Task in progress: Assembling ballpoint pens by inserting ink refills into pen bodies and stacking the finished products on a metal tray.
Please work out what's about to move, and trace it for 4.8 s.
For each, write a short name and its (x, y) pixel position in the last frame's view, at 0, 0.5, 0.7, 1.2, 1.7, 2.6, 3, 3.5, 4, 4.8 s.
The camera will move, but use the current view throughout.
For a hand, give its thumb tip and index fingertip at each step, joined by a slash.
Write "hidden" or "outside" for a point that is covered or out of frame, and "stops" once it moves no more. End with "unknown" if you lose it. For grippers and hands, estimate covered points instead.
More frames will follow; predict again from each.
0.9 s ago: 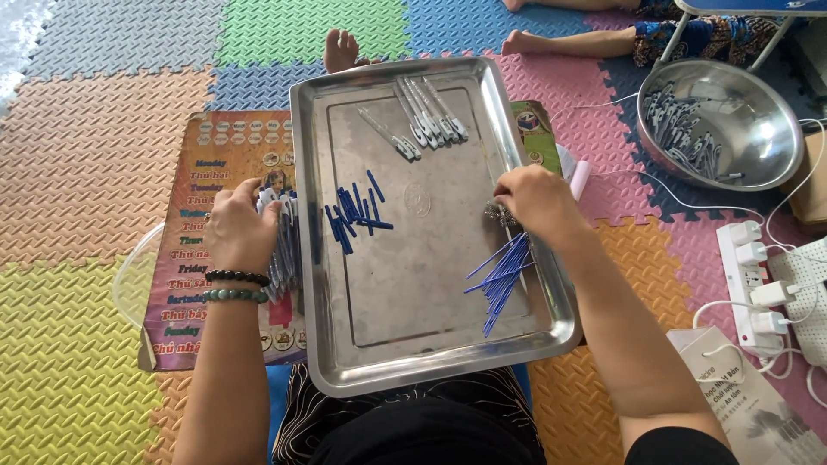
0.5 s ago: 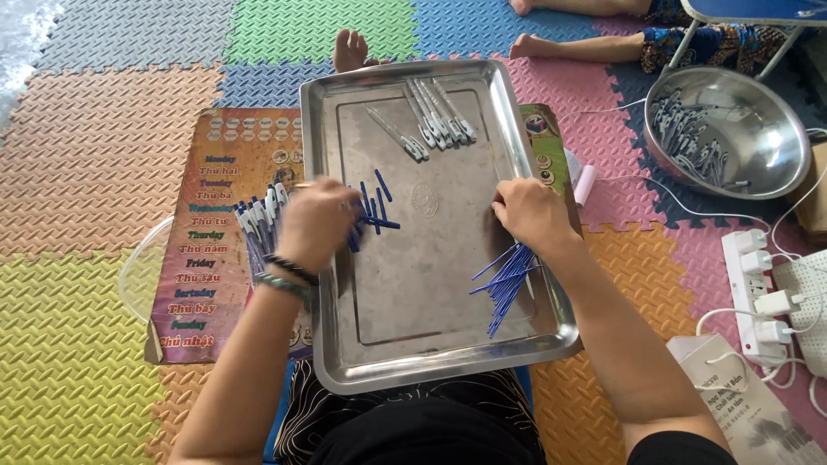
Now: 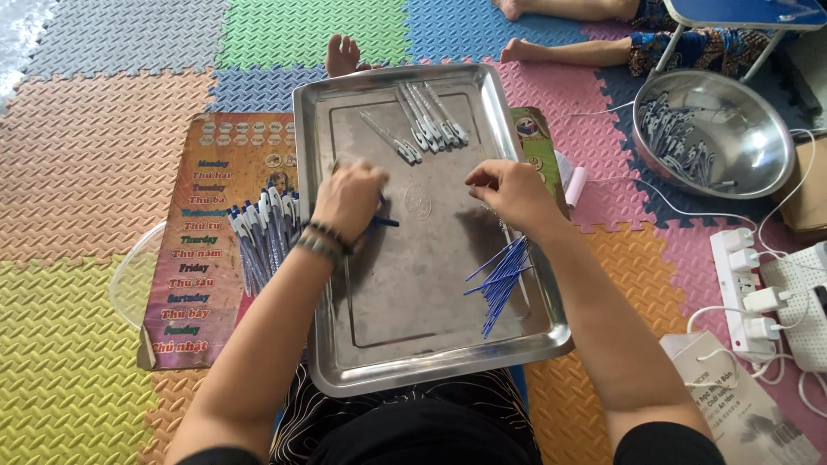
clear pen barrel with white clip: (389, 139) (395, 156) (409, 159) (421, 212) (407, 237) (417, 252) (383, 235) (367, 227) (379, 233) (394, 238)
thin blue ink refill: hidden hidden hidden hidden (478, 269) (440, 183) (389, 195) hidden hidden hidden
dark blue pen plunger: (385, 222) (385, 222) (385, 222) (385, 222) (385, 222) (385, 222) (385, 222) (389, 214) (406, 195) (417, 196)
small metal spring: (469, 186) (475, 167) (472, 159) (441, 190) hidden hidden hidden hidden hidden hidden
left hand: (380, 190)/(377, 186) (397, 160)/(404, 155) (424, 168)/(421, 150) (434, 213)/(435, 191) (410, 229)/(414, 199) (419, 256)/(422, 218) (388, 231)/(386, 198) (365, 212)/(348, 179) (391, 227)/(392, 201) (392, 234)/(405, 208)
right hand: (472, 197)/(468, 187) (472, 172)/(471, 164) (476, 156)/(482, 149) (445, 191)/(450, 179) (477, 262)/(477, 257) (448, 168)/(460, 135) (396, 174)/(391, 158) (406, 215)/(408, 210) (421, 181)/(421, 179) (423, 180)/(429, 170)

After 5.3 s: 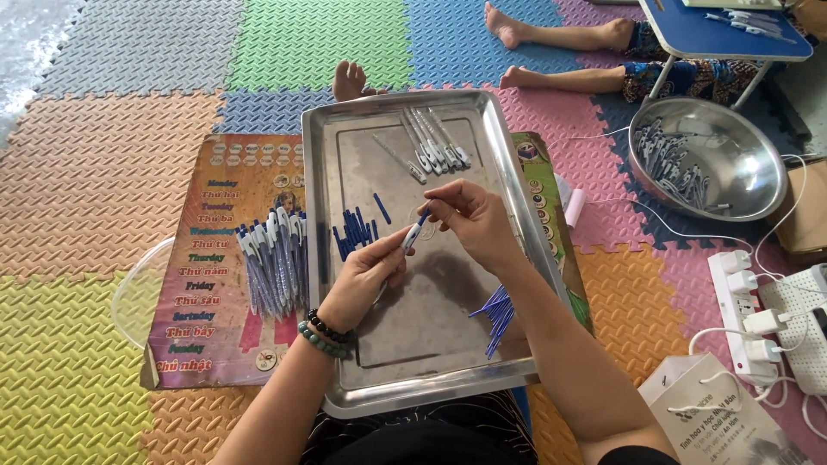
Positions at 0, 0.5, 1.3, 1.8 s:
clear pen barrel with white clip: (398, 257) (399, 254) (393, 256) (278, 252)
left hand: (397, 253)/(408, 227) (395, 251)/(410, 226) (393, 254)/(405, 229) (275, 245)/(264, 228)
right hand: (427, 204)/(429, 200) (428, 205)/(423, 204) (419, 217)/(415, 208) (463, 207)/(463, 199)

